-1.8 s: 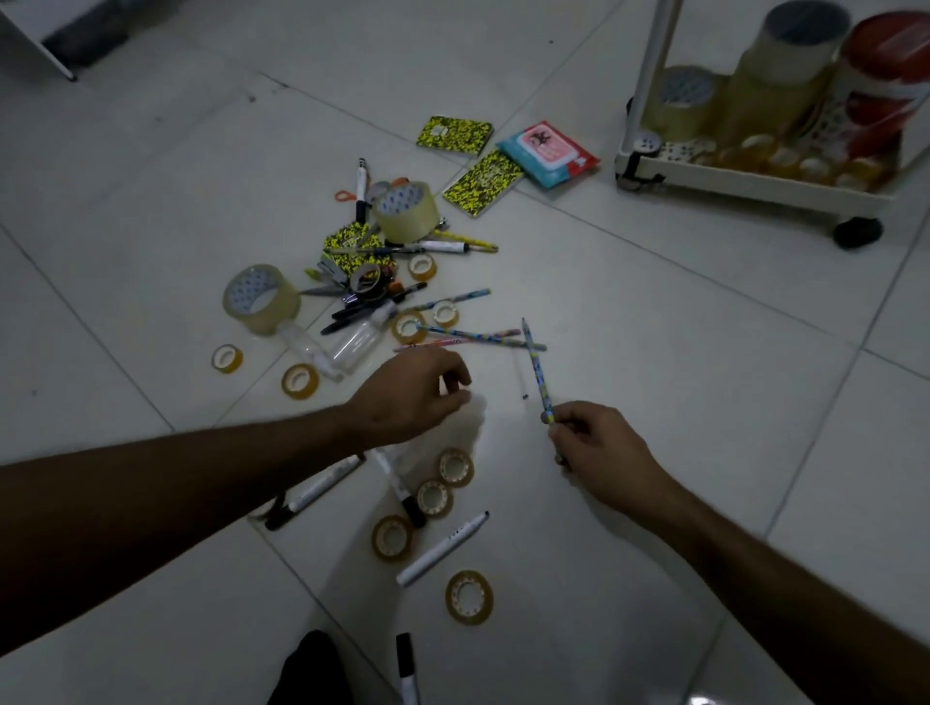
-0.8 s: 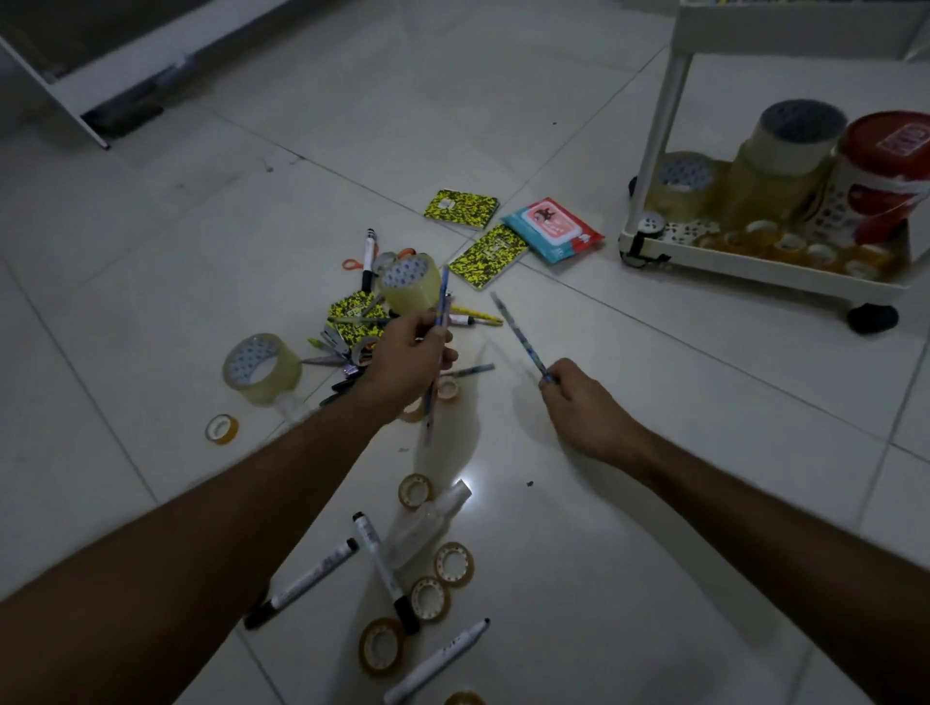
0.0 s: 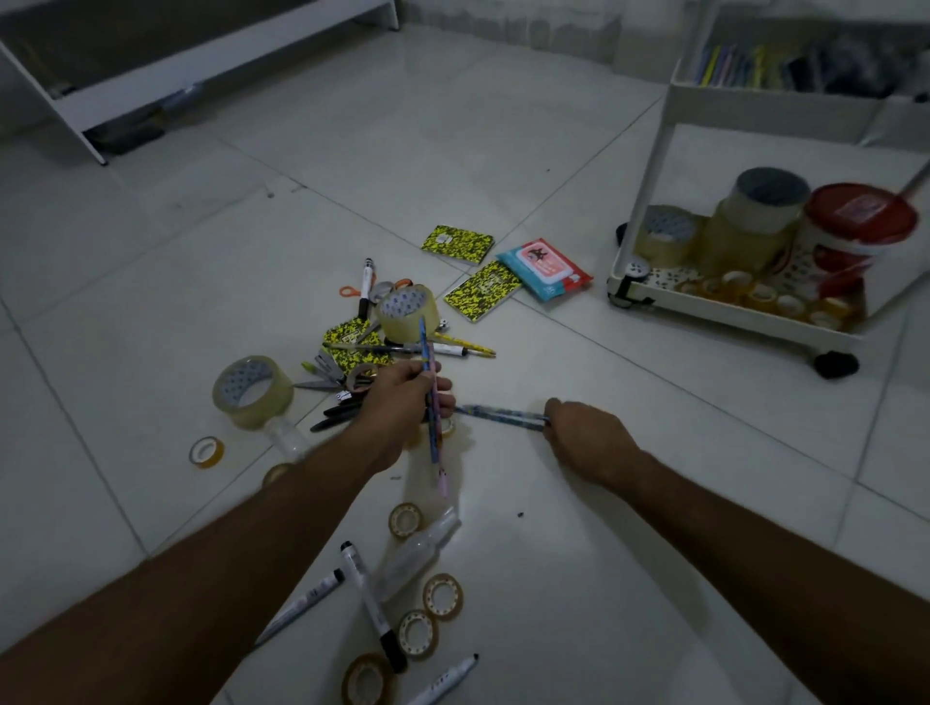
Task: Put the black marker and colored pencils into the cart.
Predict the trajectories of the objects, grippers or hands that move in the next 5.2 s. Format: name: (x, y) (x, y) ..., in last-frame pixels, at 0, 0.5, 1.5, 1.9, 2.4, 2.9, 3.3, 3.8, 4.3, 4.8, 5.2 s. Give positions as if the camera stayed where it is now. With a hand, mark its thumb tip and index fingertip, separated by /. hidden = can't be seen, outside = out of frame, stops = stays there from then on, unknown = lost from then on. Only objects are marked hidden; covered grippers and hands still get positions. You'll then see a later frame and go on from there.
blue patterned pencil: (506, 413) (645, 304) outside hidden hidden hidden hidden hidden hidden hidden hidden
blue and pink pencils: (433, 407) (559, 333) (705, 85) (704, 120) (815, 17) outside (774, 22) (751, 66) stops
blue patterned pencil: (503, 420) (660, 314) hidden hidden hidden hidden hidden hidden hidden hidden hidden
left hand: (429, 377)/(442, 377) (558, 296)/(562, 294) (707, 24)/(713, 31) (714, 50)/(715, 64) outside/(818, 8) outside (711, 45)/(719, 48) (724, 56)/(726, 62) outside outside outside
right hand: (550, 420)/(554, 419) (658, 368)/(651, 387) (821, 16)/(817, 22) (788, 25)/(806, 24) (819, 61)/(785, 93) outside/(820, 11) (746, 53)/(762, 58) (752, 96)/(791, 61) (779, 64)/(791, 64) (912, 54)/outside outside

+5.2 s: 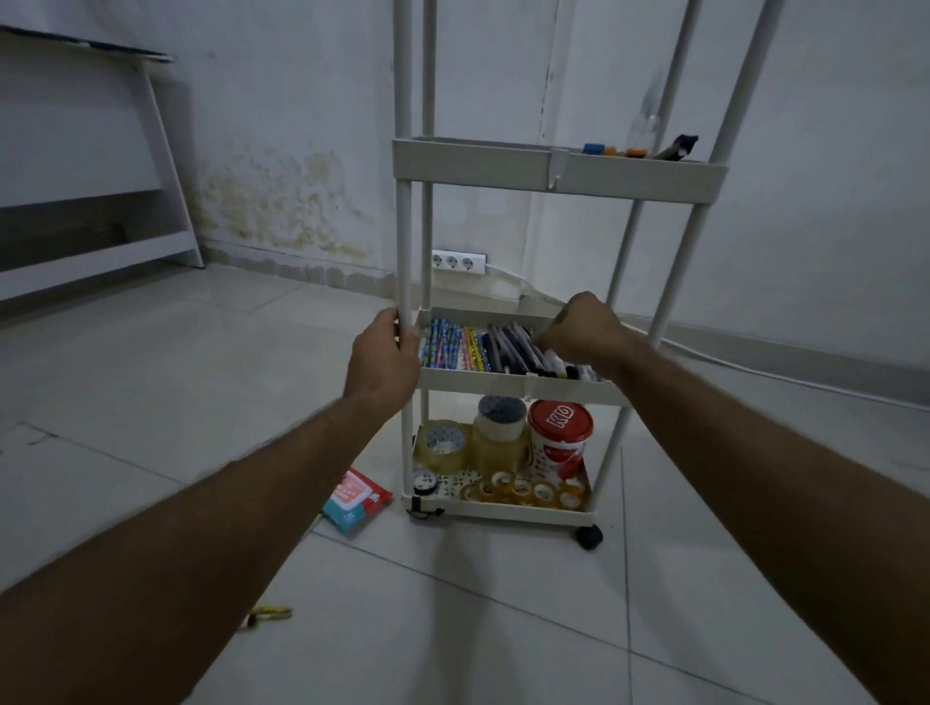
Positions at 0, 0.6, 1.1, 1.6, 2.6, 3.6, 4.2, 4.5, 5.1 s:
clear spray bottle: hidden outside outside outside outside (626, 60) (605, 119) (615, 129) (614, 127)
white marker with black cap: hidden outside outside outside outside (535, 57) (543, 7) (542, 14) outside
white marker with black cap: hidden outside outside outside outside (485, 172) (511, 113) (509, 122) (570, 89)
left hand: (414, 322)/(410, 317) outside/(230, 703) outside outside outside (503, 143)/(487, 177) (524, 73)/(514, 114) (524, 75)/(511, 123) (559, 118)/(566, 134)
right hand: (536, 344)/(553, 336) (257, 703)/(281, 692) outside outside outside outside/(634, 26) (609, 85)/(620, 76) (627, 80)/(632, 66) (558, 103)/(543, 114)

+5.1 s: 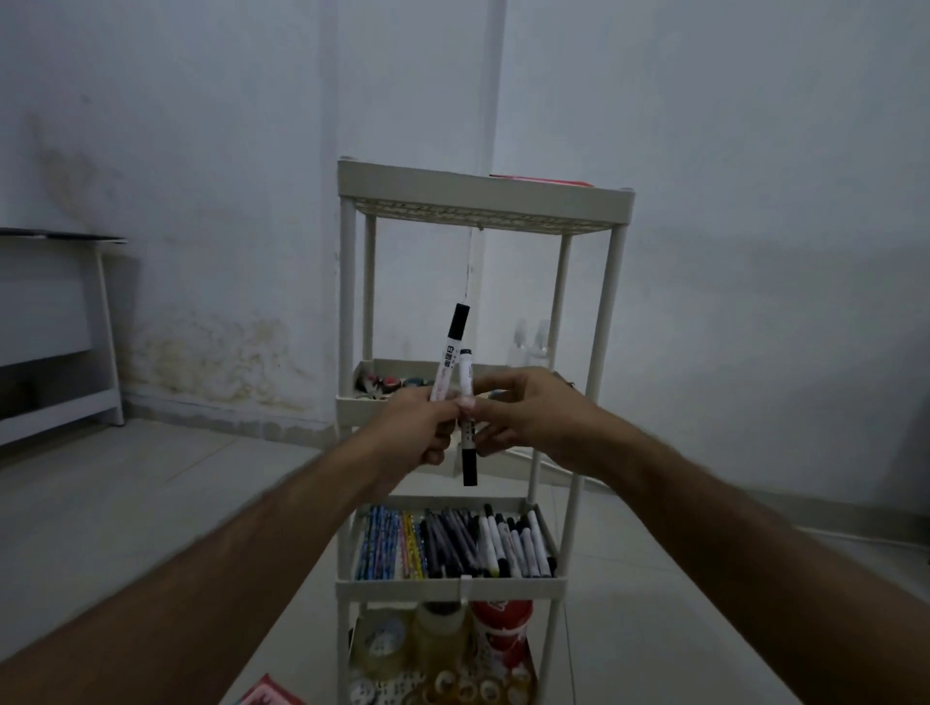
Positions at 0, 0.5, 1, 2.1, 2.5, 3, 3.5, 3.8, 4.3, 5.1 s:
white marker with black cap: (449, 353) (479, 517) (500, 537) hidden hidden hidden hidden hidden hidden hidden
white marker with black cap: (468, 417) (499, 546) (512, 524) hidden hidden hidden hidden hidden hidden hidden
white marker with black tip: hidden hidden hidden hidden hidden hidden hidden outside outside (488, 570)
white marker with black cap: hidden hidden hidden hidden hidden hidden hidden hidden outside (477, 586)
left hand: (467, 400)/(473, 407) (483, 534)/(498, 538) (497, 547)/(488, 532) outside/(456, 632) outside unknown
right hand: (463, 403)/(454, 397) (491, 511)/(480, 526) (496, 508)/(512, 497) (489, 650)/(471, 636) outside outside outside outside outside (480, 601)/(485, 593)

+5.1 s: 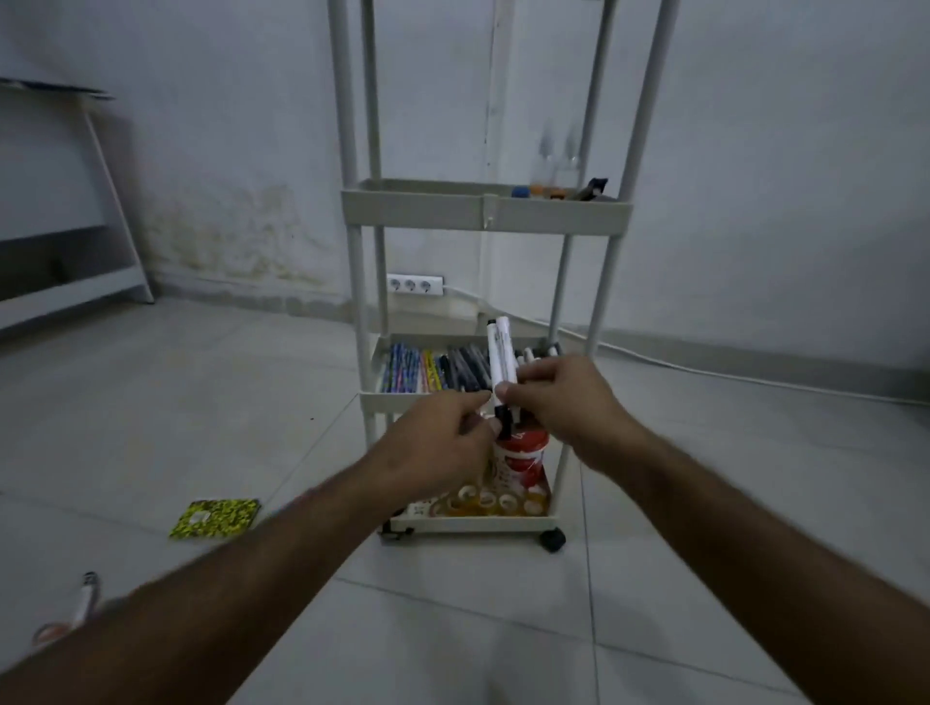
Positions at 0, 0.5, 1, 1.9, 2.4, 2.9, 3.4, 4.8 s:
white marker with black tip: (507, 360) (551, 372) hidden hidden hidden hidden hidden hidden
white marker with black cap: (496, 372) (539, 379) hidden hidden hidden hidden hidden hidden
small yellow tape roll: outside outside outside outside outside outside outside (353, 651)
small yellow tape roll: outside outside outside outside outside outside outside (265, 701)
left hand: (497, 414)/(513, 407) (489, 402)/(473, 368) (487, 409)/(471, 369) outside outside outside outside outside/(258, 691)
right hand: (499, 391)/(503, 389) (532, 357)/(536, 357) (545, 342)/(539, 334) outside outside outside outside (345, 691)/(357, 650)

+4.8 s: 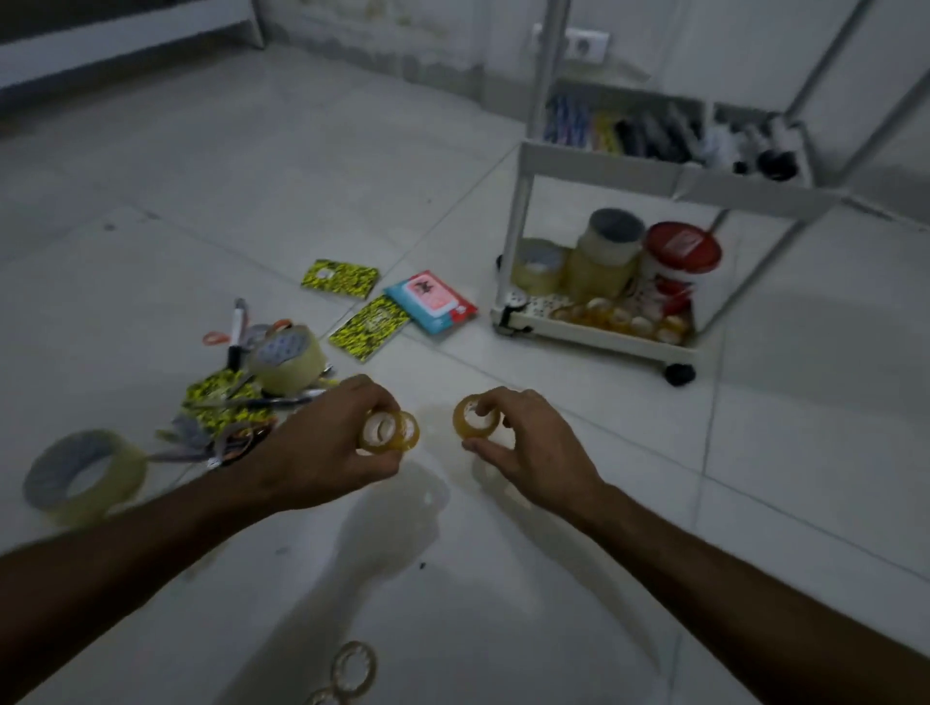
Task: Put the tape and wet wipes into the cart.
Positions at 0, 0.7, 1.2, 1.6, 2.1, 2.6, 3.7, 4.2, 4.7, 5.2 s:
small yellow tape roll: (381, 430) (564, 317) (589, 299) (632, 289) (644, 287) (637, 312) hidden hidden hidden hidden
small yellow tape roll: (475, 416) (669, 310) (676, 318) hidden hidden hidden hidden hidden hidden hidden
small yellow tape roll: (403, 430) (568, 333) (595, 307) (639, 301) (617, 397) (617, 397) hidden hidden hidden hidden
left hand: (401, 459)/(394, 422) (561, 353)/(557, 320) (592, 329)/(586, 311) (636, 323)/(627, 312) (640, 314)/(644, 278) (633, 321)/(633, 318) (564, 384)/(575, 316) (521, 500)/(524, 475) outside outside/(398, 679)
right hand: (468, 444)/(480, 415) (649, 319)/(660, 307) (653, 322)/(656, 311) (639, 308)/(633, 304) (675, 319)/(669, 303) (654, 343)/(640, 336) (644, 323)/(650, 308) (568, 515)/(565, 502) outside outside

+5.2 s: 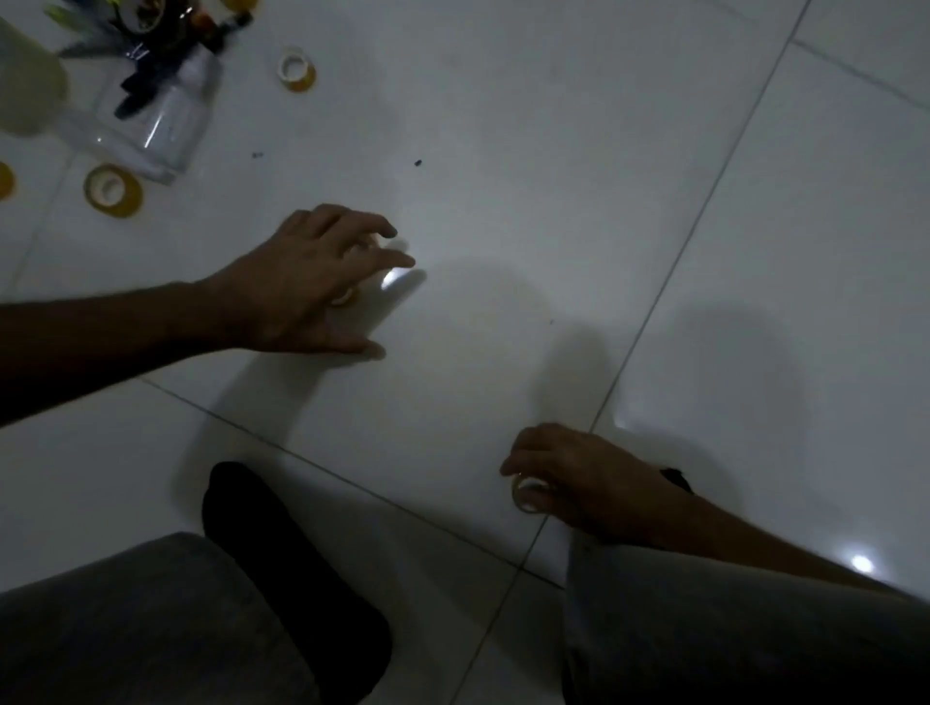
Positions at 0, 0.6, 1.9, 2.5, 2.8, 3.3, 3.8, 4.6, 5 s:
small yellow tape roll: (363, 250) (354, 257) outside outside outside outside outside hidden hidden
small yellow tape roll: (343, 295) (344, 298) outside outside outside outside outside hidden hidden
small yellow tape roll: (532, 491) (531, 411) outside outside hidden hidden hidden hidden hidden
left hand: (379, 348)/(403, 256) (372, 322)/(379, 262) outside outside outside outside outside outside outside
right hand: (521, 485)/(502, 463) (530, 400)/(527, 380) outside outside outside outside outside outside outside

